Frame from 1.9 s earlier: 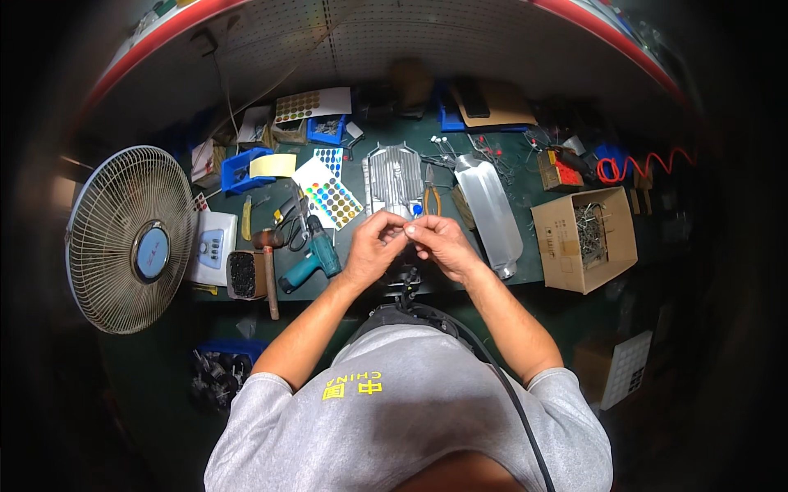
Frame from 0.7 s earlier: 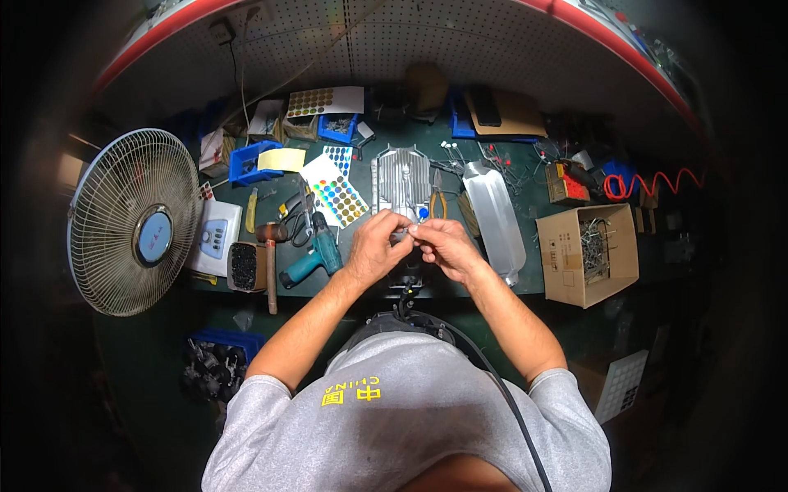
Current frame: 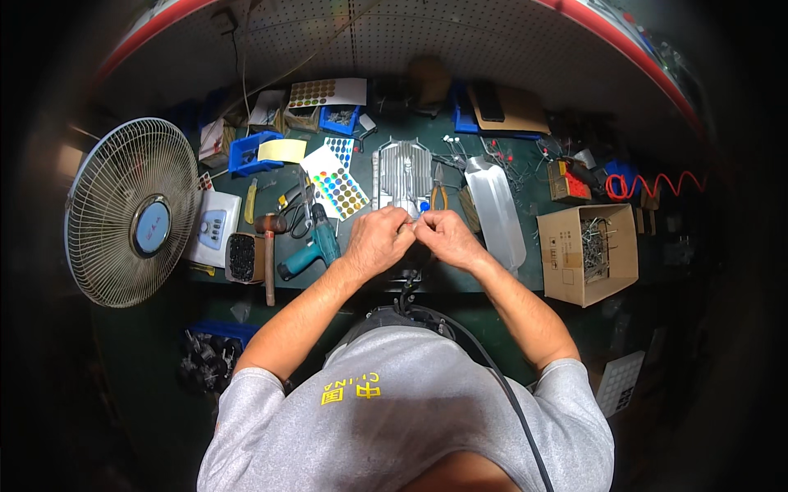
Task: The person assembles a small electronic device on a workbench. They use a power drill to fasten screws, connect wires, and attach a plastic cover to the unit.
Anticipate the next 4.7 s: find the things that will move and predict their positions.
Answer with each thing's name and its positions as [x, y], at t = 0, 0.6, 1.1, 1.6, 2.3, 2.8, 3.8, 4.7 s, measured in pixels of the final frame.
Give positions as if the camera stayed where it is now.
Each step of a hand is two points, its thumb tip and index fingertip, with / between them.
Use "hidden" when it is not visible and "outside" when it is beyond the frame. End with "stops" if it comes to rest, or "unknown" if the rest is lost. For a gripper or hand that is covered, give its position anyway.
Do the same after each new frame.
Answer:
small red-tipped clip: [412, 223] [405, 227] [408, 224] [399, 218] [385, 159] stops
left hand: [407, 227]/[403, 225] [399, 223]/[405, 232] [401, 219]/[408, 223] [392, 218]/[400, 220] [382, 156]/[382, 160] [382, 157]/[376, 162] [416, 193]/[419, 193] [419, 203]/[422, 211]
right hand: [415, 229]/[424, 240] [415, 234]/[421, 236] [413, 223]/[410, 222] [403, 219]/[407, 217] [386, 165]/[382, 164] [402, 159]/[398, 157] [428, 201]/[426, 192] [427, 211]/[432, 207]

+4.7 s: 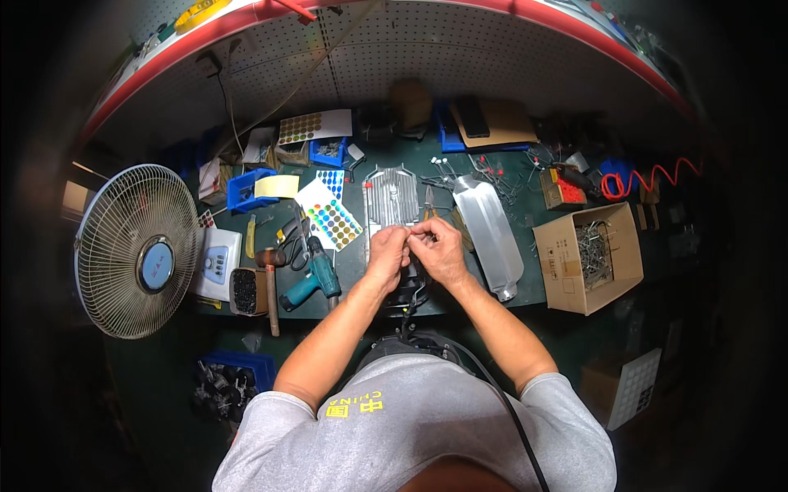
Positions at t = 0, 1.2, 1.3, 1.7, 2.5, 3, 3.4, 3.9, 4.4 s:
silver housing cover: [489, 236] [489, 236] [489, 236] [489, 236] [489, 236] [489, 236] [481, 238] [477, 221] [381, 224]
small red-tipped clip: [409, 231] [417, 182] stops
left hand: [405, 229]/[409, 237] [411, 187]/[417, 186] [412, 186]/[418, 185] [406, 193]/[409, 188] [428, 249]/[432, 245] [466, 216]/[459, 202] [475, 178]/[460, 176] [466, 149]/[449, 134] [375, 130]/[373, 126]
right hand: [413, 237]/[417, 232] [420, 182]/[419, 185] [420, 181]/[419, 184] [417, 185]/[417, 187] [449, 209]/[449, 213] [526, 275]/[523, 279] [509, 287]/[500, 294] [500, 289]/[494, 282] [412, 302]/[407, 299]

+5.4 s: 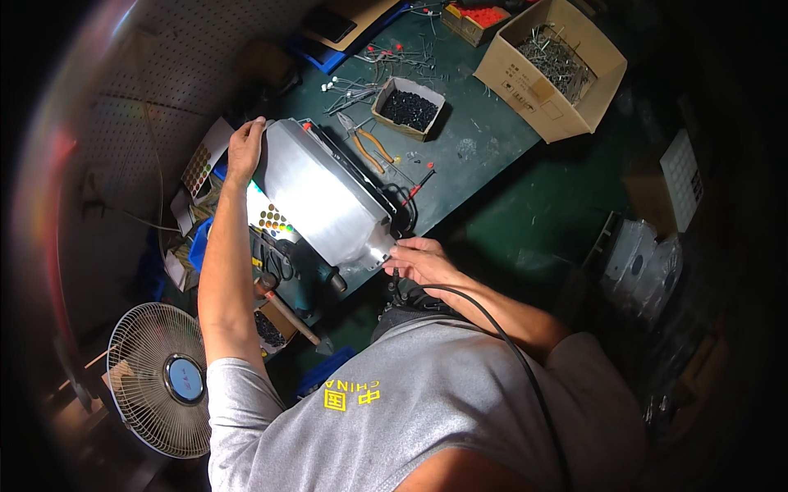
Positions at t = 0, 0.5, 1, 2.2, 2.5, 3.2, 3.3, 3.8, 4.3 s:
silver housing cover: [323, 194] [328, 188] [333, 190] [330, 184] [331, 183] [332, 181] [324, 181] stops
left hand: [259, 119]/[261, 125] [270, 109]/[270, 117] [283, 114]/[279, 116] [282, 116]/[287, 116] [289, 112]/[291, 115] [287, 113]/[290, 110] [265, 110]/[262, 102] [314, 300]/[288, 282] [318, 285]/[294, 266]
right hand: [393, 250]/[393, 247] [398, 243]/[398, 240] [399, 243]/[396, 247] [385, 248]/[385, 256] [387, 248]/[389, 254] [394, 245]/[394, 251] [393, 243]/[395, 250] [398, 243]/[401, 250] [479, 135]/[476, 133]

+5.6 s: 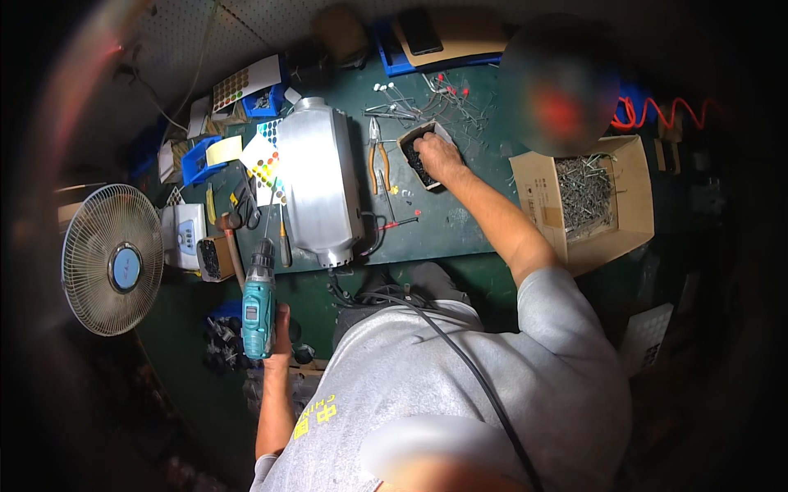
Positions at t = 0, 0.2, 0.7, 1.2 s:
teal cordless drill: [259, 307] [267, 313] [255, 329] [255, 337]
small black screws: [419, 150] [422, 149] [456, 214] [354, 254]
left hand: [283, 307]/[275, 304] [290, 312]/[284, 311] [278, 330]/[273, 332] [272, 348]/[266, 342]
right hand: [428, 152]/[421, 149] [430, 152]/[422, 145] [453, 218]/[459, 210] [358, 255]/[359, 249]

